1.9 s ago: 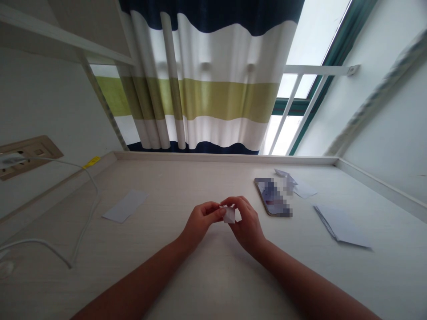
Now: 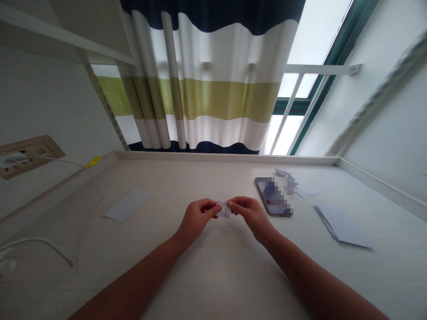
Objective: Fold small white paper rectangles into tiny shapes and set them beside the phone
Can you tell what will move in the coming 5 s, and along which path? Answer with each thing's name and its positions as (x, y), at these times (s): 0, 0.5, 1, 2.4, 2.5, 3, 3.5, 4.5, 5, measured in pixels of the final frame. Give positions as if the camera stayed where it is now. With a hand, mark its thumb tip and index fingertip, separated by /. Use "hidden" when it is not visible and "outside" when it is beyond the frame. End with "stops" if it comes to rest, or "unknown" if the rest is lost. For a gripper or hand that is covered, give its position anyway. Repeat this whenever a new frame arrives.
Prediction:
left hand: (222, 207)/(223, 210) (221, 209)/(218, 201) (216, 204)/(217, 200) (216, 202)/(211, 198) (216, 202)/(210, 198) (222, 206)/(223, 207) (218, 202)/(217, 204) (222, 206)/(218, 203) (224, 208)/(221, 205)

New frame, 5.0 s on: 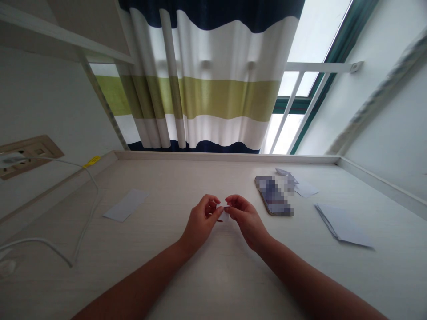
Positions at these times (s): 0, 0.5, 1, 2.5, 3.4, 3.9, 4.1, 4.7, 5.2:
small folded white paper: (223, 214) (221, 209) (222, 202) (220, 201) (219, 202) (219, 202) stops
right hand: (226, 210)/(227, 201) (224, 205)/(229, 200) (226, 204)/(232, 197) (228, 209)/(225, 206) (223, 212)/(220, 211) (224, 210)/(221, 211) (224, 211)/(221, 211) (226, 208)/(223, 210) (226, 207)/(229, 197)

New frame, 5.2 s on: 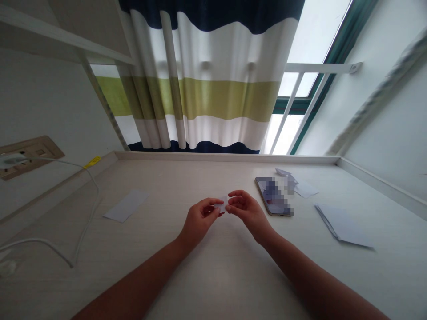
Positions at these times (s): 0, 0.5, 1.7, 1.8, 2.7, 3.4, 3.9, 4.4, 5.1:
small folded white paper: (222, 204) (221, 207) (221, 204) (221, 204) (222, 209) (222, 210) (222, 213) (225, 210) (223, 204)
left hand: (221, 209)/(224, 203) (220, 205)/(217, 202) (216, 202)/(217, 203) (217, 202)/(217, 203) (221, 207)/(222, 208) (221, 206)/(218, 201) (223, 210)/(219, 206) (224, 211)/(226, 204) (218, 205)/(220, 198)
right hand: (226, 207)/(230, 197) (221, 215)/(228, 204) (226, 208)/(225, 202) (226, 208)/(226, 202) (225, 208)/(226, 207) (224, 207)/(224, 205) (223, 207)/(224, 210) (226, 205)/(229, 203) (226, 208)/(224, 198)

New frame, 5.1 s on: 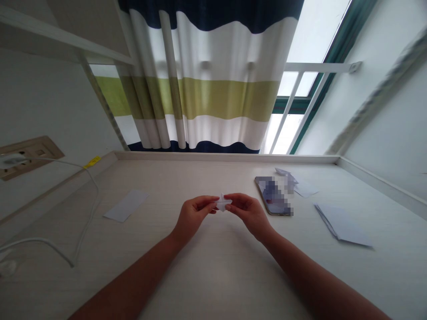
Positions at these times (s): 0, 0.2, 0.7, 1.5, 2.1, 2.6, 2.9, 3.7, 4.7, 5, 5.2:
left hand: (218, 204)/(219, 198) (217, 204)/(218, 200) (216, 203)/(218, 197) (218, 207)/(220, 200) (223, 209)/(221, 202) (220, 208)/(222, 201) (220, 208)/(222, 202) (224, 211)/(224, 211) (227, 214)/(227, 213) (226, 211)/(225, 215) (226, 212)/(224, 217)
right hand: (225, 208)/(223, 198) (226, 207)/(224, 198) (226, 206)/(225, 198) (226, 207)/(225, 200) (223, 209)/(222, 202) (225, 207)/(224, 201) (226, 206)/(223, 202) (224, 207)/(225, 207) (224, 205)/(225, 208) stops

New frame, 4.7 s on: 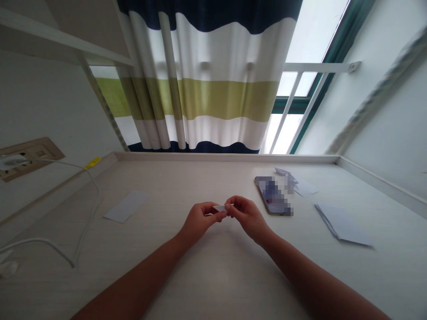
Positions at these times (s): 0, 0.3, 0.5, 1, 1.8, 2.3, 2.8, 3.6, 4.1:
left hand: (227, 214)/(227, 213) (226, 212)/(225, 215) (226, 212)/(224, 217) (224, 210)/(223, 213) (218, 205)/(224, 203) (222, 209)/(223, 200) (225, 213)/(221, 204) (222, 209)/(219, 203) (222, 208)/(220, 202)
right hand: (224, 205)/(226, 209) (221, 210)/(224, 210) (222, 209)/(224, 211) (225, 207)/(223, 206) (226, 203)/(223, 202) (224, 206)/(225, 200) (223, 209)/(220, 203) stops

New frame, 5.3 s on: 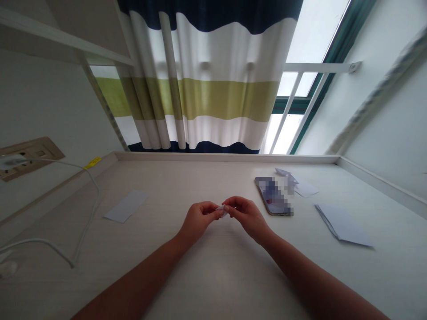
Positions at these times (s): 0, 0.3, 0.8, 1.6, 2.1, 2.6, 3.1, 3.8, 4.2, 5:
left hand: (225, 211)/(224, 214) (227, 213)/(225, 211) (225, 214)/(225, 210) (221, 209)/(220, 214) (223, 210)/(218, 216) (223, 211)/(218, 218) (223, 207)/(223, 206) (222, 207)/(223, 207) (220, 204)/(220, 205) (220, 206)/(214, 203)
right hand: (223, 208)/(222, 208) (223, 207)/(223, 209) (228, 203)/(227, 203) (222, 209)/(225, 206) (222, 209)/(224, 210) (222, 209)/(225, 210) (222, 209)/(221, 213) (221, 209)/(222, 211) (223, 206)/(225, 209) (229, 202)/(232, 203)

